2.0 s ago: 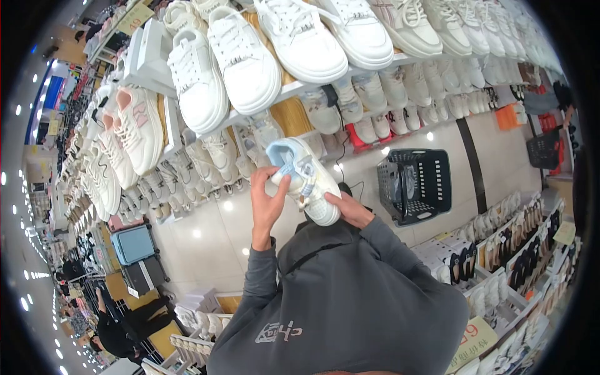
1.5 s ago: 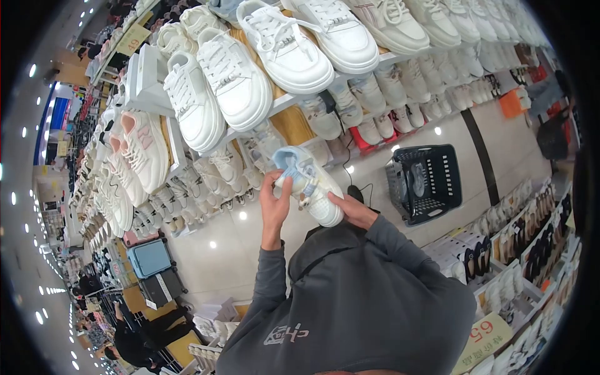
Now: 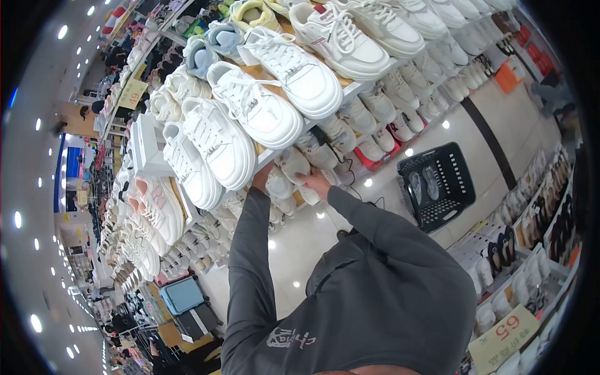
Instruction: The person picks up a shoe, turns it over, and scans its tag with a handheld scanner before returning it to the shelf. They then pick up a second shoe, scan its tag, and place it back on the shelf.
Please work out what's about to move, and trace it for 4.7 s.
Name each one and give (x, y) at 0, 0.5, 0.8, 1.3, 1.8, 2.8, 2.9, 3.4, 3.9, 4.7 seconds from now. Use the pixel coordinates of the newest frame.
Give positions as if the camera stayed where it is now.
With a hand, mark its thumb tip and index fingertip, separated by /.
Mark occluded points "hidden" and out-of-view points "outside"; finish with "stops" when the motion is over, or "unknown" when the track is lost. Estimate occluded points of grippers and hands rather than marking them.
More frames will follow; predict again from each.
black handheld barcode scanner: (319, 135) (319, 135) (319, 135) (319, 135) (319, 134) (308, 144) (310, 163) (319, 210) (301, 234) (283, 262)
black plastic shopping basket: (437, 187) (437, 187) (437, 187) (437, 187) (437, 187) (437, 187) (437, 187) (437, 187) (426, 187) (414, 196)
left hand: (273, 152)/(271, 147) (278, 153)/(271, 148) (275, 169)/(266, 161) (322, 237)/(322, 232) (325, 248)/(322, 243) (314, 209)/(309, 197) (315, 199)/(309, 187) (327, 212)/(328, 209) (310, 231)/(307, 228) (287, 264)/(284, 261)
right hand: (296, 174)/(300, 169) (295, 175)/(305, 166) (302, 182)/(310, 174) (339, 171)/(338, 175) (319, 143)/(326, 129) (312, 165)/(317, 150) (318, 185)/(320, 166) (349, 227)/(347, 214) (407, 200)/(411, 199) (394, 207)/(397, 217)

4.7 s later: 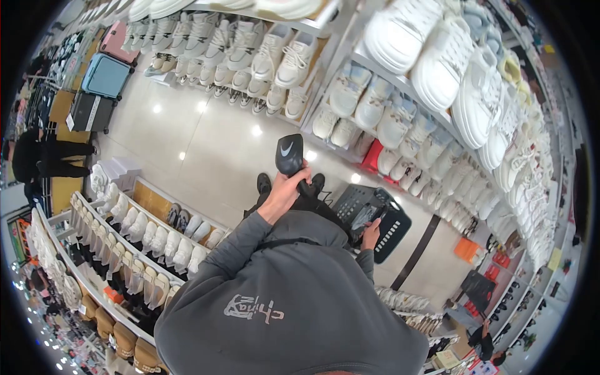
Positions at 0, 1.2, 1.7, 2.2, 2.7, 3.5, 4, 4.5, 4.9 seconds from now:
black handheld barcode scanner: (292, 159) (192, 120) (204, 76) (199, 70) (167, 74) (156, 76) (169, 77) (189, 74) (218, 67)
black plastic shopping basket: (373, 221) (346, 201) (334, 202) (316, 201) (304, 192) (299, 189) (307, 194) stops
left hand: (309, 171)/(307, 165) (201, 121)/(201, 117) (212, 80)/(214, 77) (205, 77)/(208, 73) (169, 79)/(173, 76) (155, 84)/(159, 82) (170, 81)/(176, 82) (190, 82)/(196, 82) (189, 83)/(201, 78)
right hand: (379, 218)/(367, 224) (334, 191)/(327, 201) (322, 186)/(314, 197) (286, 178)/(285, 189) (259, 162)/(259, 176) (229, 164)/(239, 169) (167, 103)/(179, 93) (178, 95)/(194, 87) (202, 84)/(217, 83)

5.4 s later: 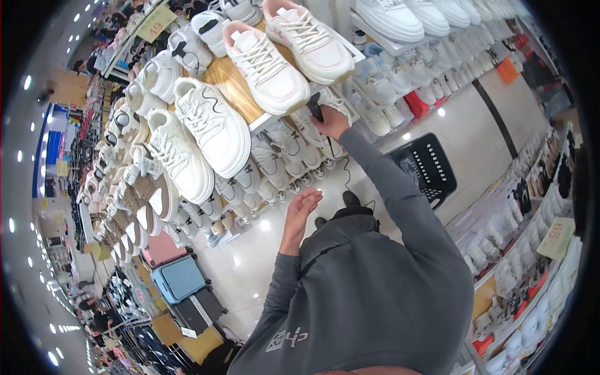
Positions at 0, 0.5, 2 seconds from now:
left hand: (313, 197)/(315, 191) (307, 202)/(311, 196) (284, 147)/(278, 139)
right hand: (311, 119)/(321, 115) (304, 104)/(312, 99) (304, 158)/(309, 157)

